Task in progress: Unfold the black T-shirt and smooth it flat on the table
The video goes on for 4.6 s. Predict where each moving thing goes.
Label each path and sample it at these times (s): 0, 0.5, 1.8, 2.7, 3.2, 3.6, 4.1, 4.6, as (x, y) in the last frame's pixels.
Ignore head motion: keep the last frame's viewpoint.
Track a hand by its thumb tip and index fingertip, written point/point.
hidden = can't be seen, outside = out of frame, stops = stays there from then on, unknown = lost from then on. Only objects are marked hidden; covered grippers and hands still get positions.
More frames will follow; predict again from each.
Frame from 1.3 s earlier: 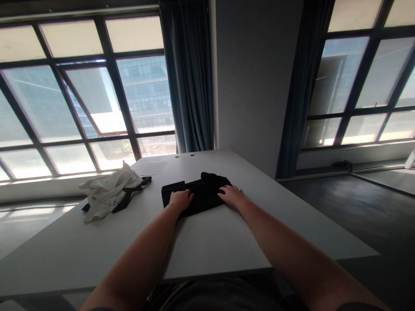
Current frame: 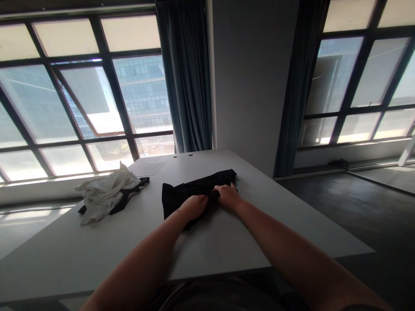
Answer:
black T-shirt with pink print: (198, 192) (200, 197) (206, 196) (133, 186) (105, 182) stops
left hand: (208, 200)/(207, 206) (195, 205)/(198, 200) (211, 206)/(204, 179) unknown
right hand: (215, 196)/(214, 194) (205, 203)/(212, 208) (218, 180)/(210, 184) (197, 210)/(194, 208) (198, 211)/(195, 210) (203, 213)/(198, 211) (203, 204)/(202, 195) (210, 199)/(211, 191)

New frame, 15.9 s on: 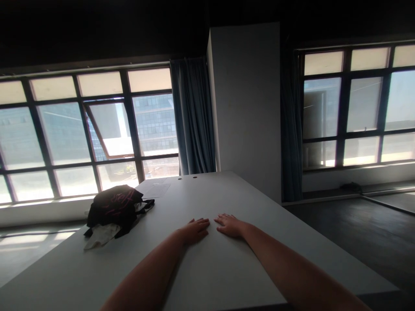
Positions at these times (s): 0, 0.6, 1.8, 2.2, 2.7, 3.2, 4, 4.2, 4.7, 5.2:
black T-shirt with pink print: (115, 208) (115, 208) hidden (116, 205) (133, 216) (134, 217) (141, 217) (144, 218) (157, 213) (153, 214)
left hand: (207, 233)/(212, 223) (187, 220)/(187, 211) unknown

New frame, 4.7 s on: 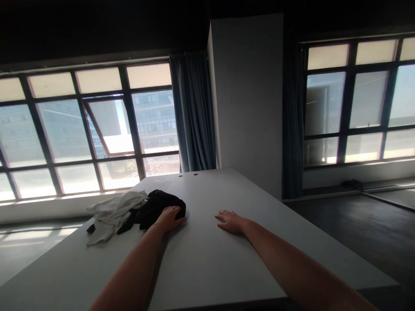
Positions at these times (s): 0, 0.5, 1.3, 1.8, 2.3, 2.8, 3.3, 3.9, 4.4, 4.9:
black T-shirt with pink print: (158, 210) (154, 211) (166, 212) (177, 214) (175, 214) (175, 215) (179, 220) (200, 232) stops
left hand: (183, 217)/(183, 210) (166, 209)/(164, 208) (187, 214)/(181, 224) (199, 219)/(194, 225) (176, 211)/(170, 206) (179, 214)/(175, 214) (185, 216)/(181, 219) (203, 226)/(200, 230) (196, 216)/(196, 216) (196, 217)/(196, 210)

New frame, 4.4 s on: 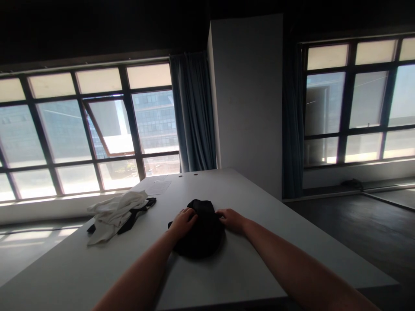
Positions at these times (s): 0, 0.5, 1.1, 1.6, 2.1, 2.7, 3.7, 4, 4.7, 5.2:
left hand: (196, 216)/(196, 216) (197, 217)/(197, 210) (197, 217)/(199, 212) (198, 219)/(199, 217) (196, 218)/(195, 218) (180, 208)/(177, 211) (193, 214)/(196, 208) (197, 220)/(197, 214) (196, 219)/(196, 217) (194, 217)/(192, 217)
right hand: (218, 220)/(212, 218) (217, 215)/(214, 215) (217, 218)/(211, 214) (217, 225)/(208, 223) (217, 221)/(211, 219) (222, 209)/(218, 209) (219, 213)/(213, 206) unknown

